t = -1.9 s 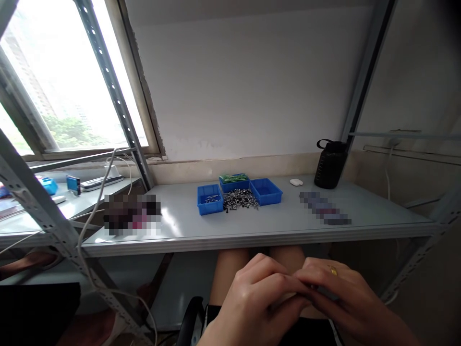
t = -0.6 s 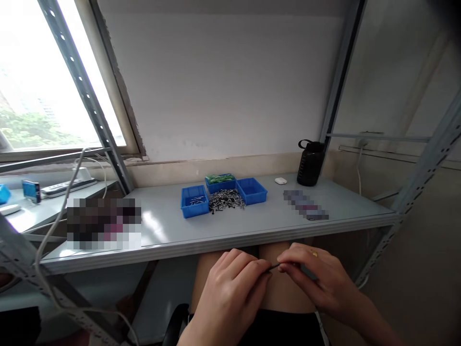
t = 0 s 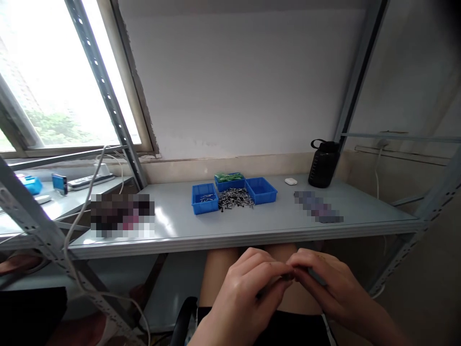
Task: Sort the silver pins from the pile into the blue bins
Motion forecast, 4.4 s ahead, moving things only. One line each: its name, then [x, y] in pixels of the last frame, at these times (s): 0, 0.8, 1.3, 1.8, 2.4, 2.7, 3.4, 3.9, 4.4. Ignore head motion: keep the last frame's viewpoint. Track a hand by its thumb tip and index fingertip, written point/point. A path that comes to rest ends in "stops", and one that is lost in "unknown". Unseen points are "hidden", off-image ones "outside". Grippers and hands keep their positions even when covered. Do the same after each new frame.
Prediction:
dark metal pin: [288, 276] [277, 260] [274, 256] [273, 261] [275, 262] [275, 258] [278, 266] stops
left hand: [288, 283]/[297, 279] [272, 262]/[278, 267] [269, 260]/[276, 261] [270, 266]/[278, 267] [274, 267]/[276, 268] [268, 266]/[274, 264] [272, 273]/[280, 269] [276, 268]/[277, 277] [277, 272]/[279, 271]
right hand: [296, 271]/[287, 274] [285, 265]/[274, 262] [284, 258]/[276, 255] [281, 267]/[272, 266] [288, 263]/[280, 263] [288, 260]/[280, 259] [282, 269]/[274, 270] [286, 271]/[269, 263] [289, 268]/[277, 266]

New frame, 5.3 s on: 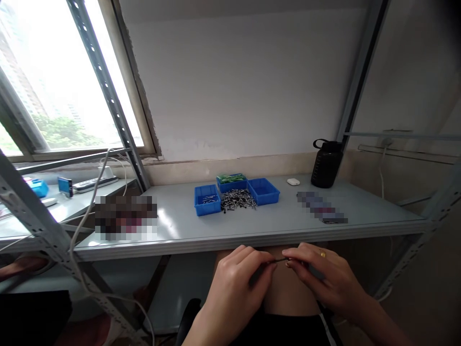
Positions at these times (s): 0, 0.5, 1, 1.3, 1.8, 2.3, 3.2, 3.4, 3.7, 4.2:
dark metal pin: [279, 260] [222, 214] hidden hidden hidden hidden hidden hidden hidden hidden
left hand: [269, 267]/[277, 269] [221, 217]/[223, 218] [248, 185]/[245, 187] [260, 187]/[256, 182] [151, 217]/[143, 210] [161, 215]/[157, 207] [241, 212]/[237, 206] [241, 212]/[237, 207] unknown
right hand: [295, 264]/[282, 260] [289, 256]/[278, 251] [286, 250]/[277, 249] [287, 249]/[279, 248] [265, 219]/[262, 221] [263, 213]/[261, 216] [253, 210]/[255, 212] stops

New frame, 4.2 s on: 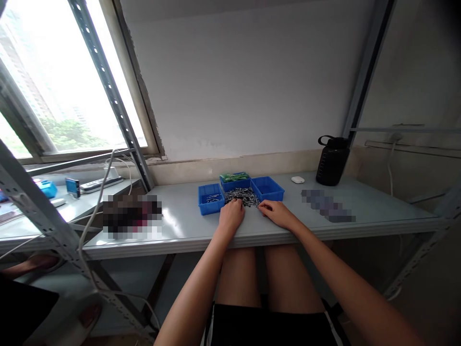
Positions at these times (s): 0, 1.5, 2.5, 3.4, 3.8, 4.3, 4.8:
silver metal pin: hidden [255, 203] [291, 263] [299, 275] [301, 276] [298, 280] [293, 279]
left hand: [244, 210]/[241, 205] [248, 210]/[250, 209] [291, 268]/[296, 270] [287, 280]/[291, 283] [287, 277]/[292, 281] [303, 287]/[302, 285] [286, 292]/[292, 294]
right hand: [257, 208]/[259, 211] [261, 208]/[256, 201] [303, 267]/[292, 262] [318, 285]/[306, 279] [319, 285]/[310, 281] [311, 283]/[307, 287] [312, 287]/[304, 276]

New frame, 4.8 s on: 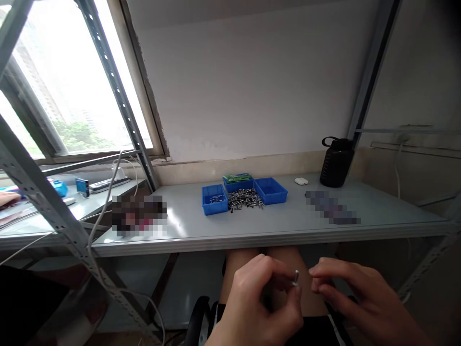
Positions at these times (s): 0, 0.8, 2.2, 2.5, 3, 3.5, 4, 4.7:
silver metal pin: [295, 279] [304, 289] [309, 293] [315, 296] [299, 287] [300, 284] [297, 274] [292, 272]
left hand: [289, 292]/[295, 294] [292, 298]/[303, 296] [307, 296]/[312, 297] [312, 300]/[322, 296] [291, 296]/[299, 298] [300, 288]/[304, 288] [303, 282]/[306, 278] [294, 275]/[296, 275]
right hand: [314, 288]/[307, 276] [319, 294]/[307, 289] [317, 289]/[303, 284] [313, 293]/[311, 304] [321, 292]/[303, 277] [319, 286]/[304, 279] [311, 278]/[298, 275] [312, 280]/[299, 272]

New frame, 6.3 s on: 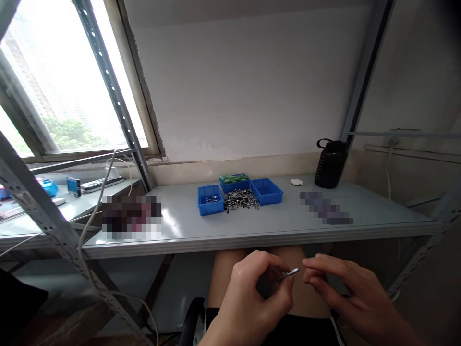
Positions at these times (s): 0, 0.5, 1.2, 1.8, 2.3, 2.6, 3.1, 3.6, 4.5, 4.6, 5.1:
left hand: [288, 282]/[290, 284] [290, 281]/[295, 282] [288, 281]/[293, 281] [289, 281]/[292, 285] [289, 285]/[292, 289] [291, 282]/[294, 286] [286, 277]/[290, 276] [282, 278]/[287, 284] [283, 277]/[286, 280] [287, 279]/[289, 283] [297, 286]/[297, 286]
right hand: [312, 280]/[301, 270] [306, 282]/[294, 277] [304, 286]/[295, 282] [306, 280]/[294, 274] [313, 281]/[301, 271] [308, 284]/[294, 275] [304, 284]/[294, 283] [306, 280]/[292, 270] [306, 282]/[295, 272] [310, 280]/[296, 265] [307, 281]/[293, 274]

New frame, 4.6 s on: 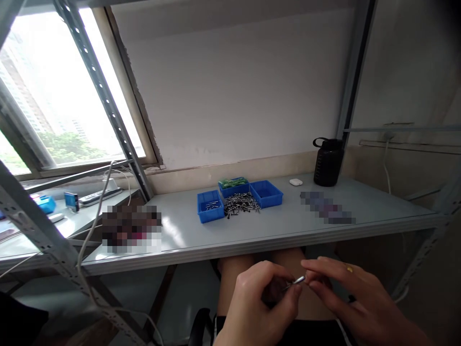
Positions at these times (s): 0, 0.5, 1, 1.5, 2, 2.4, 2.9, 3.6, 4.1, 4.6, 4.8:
silver metal pin: [296, 282] [299, 291] [292, 282] [292, 283] [294, 280] [291, 285] [286, 263] [288, 270] [282, 270] [290, 271] [294, 270]
left hand: [293, 288]/[295, 292] [304, 295]/[304, 295] [293, 286]/[295, 290] [294, 287]/[297, 292] [292, 284]/[294, 291] [296, 287]/[298, 290] [286, 275]/[286, 277] [291, 275]/[295, 273] [282, 274]/[287, 272] [287, 276]/[290, 277] [286, 274]/[289, 278]
right hand: [317, 288]/[301, 273] [314, 290]/[299, 283] [315, 292]/[298, 278] [314, 286]/[297, 279] [315, 289]/[301, 282] [315, 290]/[298, 283] [311, 284]/[296, 271] [302, 275]/[292, 274] [302, 282]/[291, 281] [304, 278]/[290, 273] [307, 273]/[293, 268]

